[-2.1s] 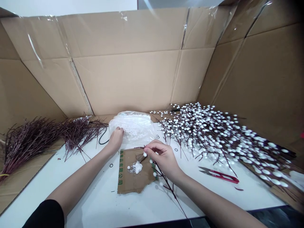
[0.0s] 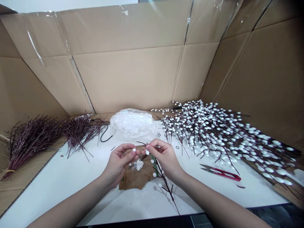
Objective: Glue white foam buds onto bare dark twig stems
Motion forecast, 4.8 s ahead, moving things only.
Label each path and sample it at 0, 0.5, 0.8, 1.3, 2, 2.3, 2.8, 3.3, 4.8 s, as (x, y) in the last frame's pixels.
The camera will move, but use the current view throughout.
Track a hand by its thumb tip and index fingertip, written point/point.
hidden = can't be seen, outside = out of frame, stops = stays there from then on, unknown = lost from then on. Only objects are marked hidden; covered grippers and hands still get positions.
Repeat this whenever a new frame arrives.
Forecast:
white foam bud: (134, 150) (135, 152) (135, 153) (135, 152) (136, 152) (136, 152) (136, 154) (137, 155) (141, 146)
left hand: (136, 152)/(134, 147) (137, 155)/(134, 151) (138, 155)/(135, 151) (137, 154)/(135, 150) (138, 154)/(136, 150) (138, 155)/(136, 151) (138, 156)/(136, 152) (139, 156)/(137, 152) (131, 134)/(132, 134)
right hand: (147, 145)/(148, 151) (146, 146)/(148, 151) (146, 147)/(148, 152) (145, 148)/(147, 153) (142, 152)/(145, 156) (142, 153)/(145, 157) (142, 154)/(144, 158) (140, 155)/(143, 159) (146, 146)/(146, 151)

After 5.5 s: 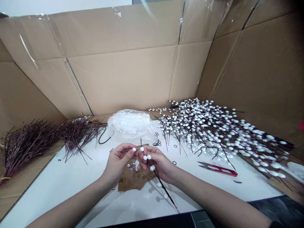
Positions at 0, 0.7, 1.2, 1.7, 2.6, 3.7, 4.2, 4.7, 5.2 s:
white foam bud: (142, 149) (140, 150) (139, 154) (141, 152) (140, 152) (139, 152) (138, 153) (137, 153) (136, 151)
left hand: (134, 149)/(135, 148) (138, 153)/(137, 151) (138, 154)/(137, 152) (137, 154)/(137, 152) (138, 154)/(139, 153) (138, 156)/(139, 155) (138, 156)/(138, 156) (138, 156)/(139, 157) (134, 152)/(134, 150)
right hand: (141, 155)/(145, 158) (140, 154)/(143, 160) (139, 157)/(144, 160) (141, 153)/(144, 161) (141, 152)/(145, 161) (141, 152)/(143, 161) (140, 153)/(144, 162) (139, 152)/(143, 163) (144, 143)/(139, 154)

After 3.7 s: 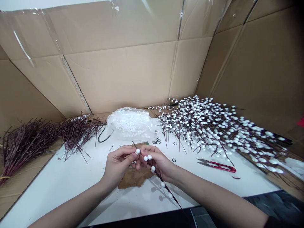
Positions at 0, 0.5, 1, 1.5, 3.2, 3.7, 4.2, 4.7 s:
left hand: (138, 154)/(138, 154) (137, 155)/(138, 154) (138, 154)/(138, 155) (133, 151)/(133, 149) (77, 141)/(76, 142) (76, 139)/(71, 143) (93, 140)/(91, 145) (93, 141)/(92, 144)
right hand: (140, 150)/(143, 159) (139, 151)/(143, 160) (138, 151)/(143, 161) (143, 141)/(138, 152) (209, 110)/(212, 106) (156, 129)/(161, 135) (154, 133)/(154, 137) (158, 130)/(159, 136)

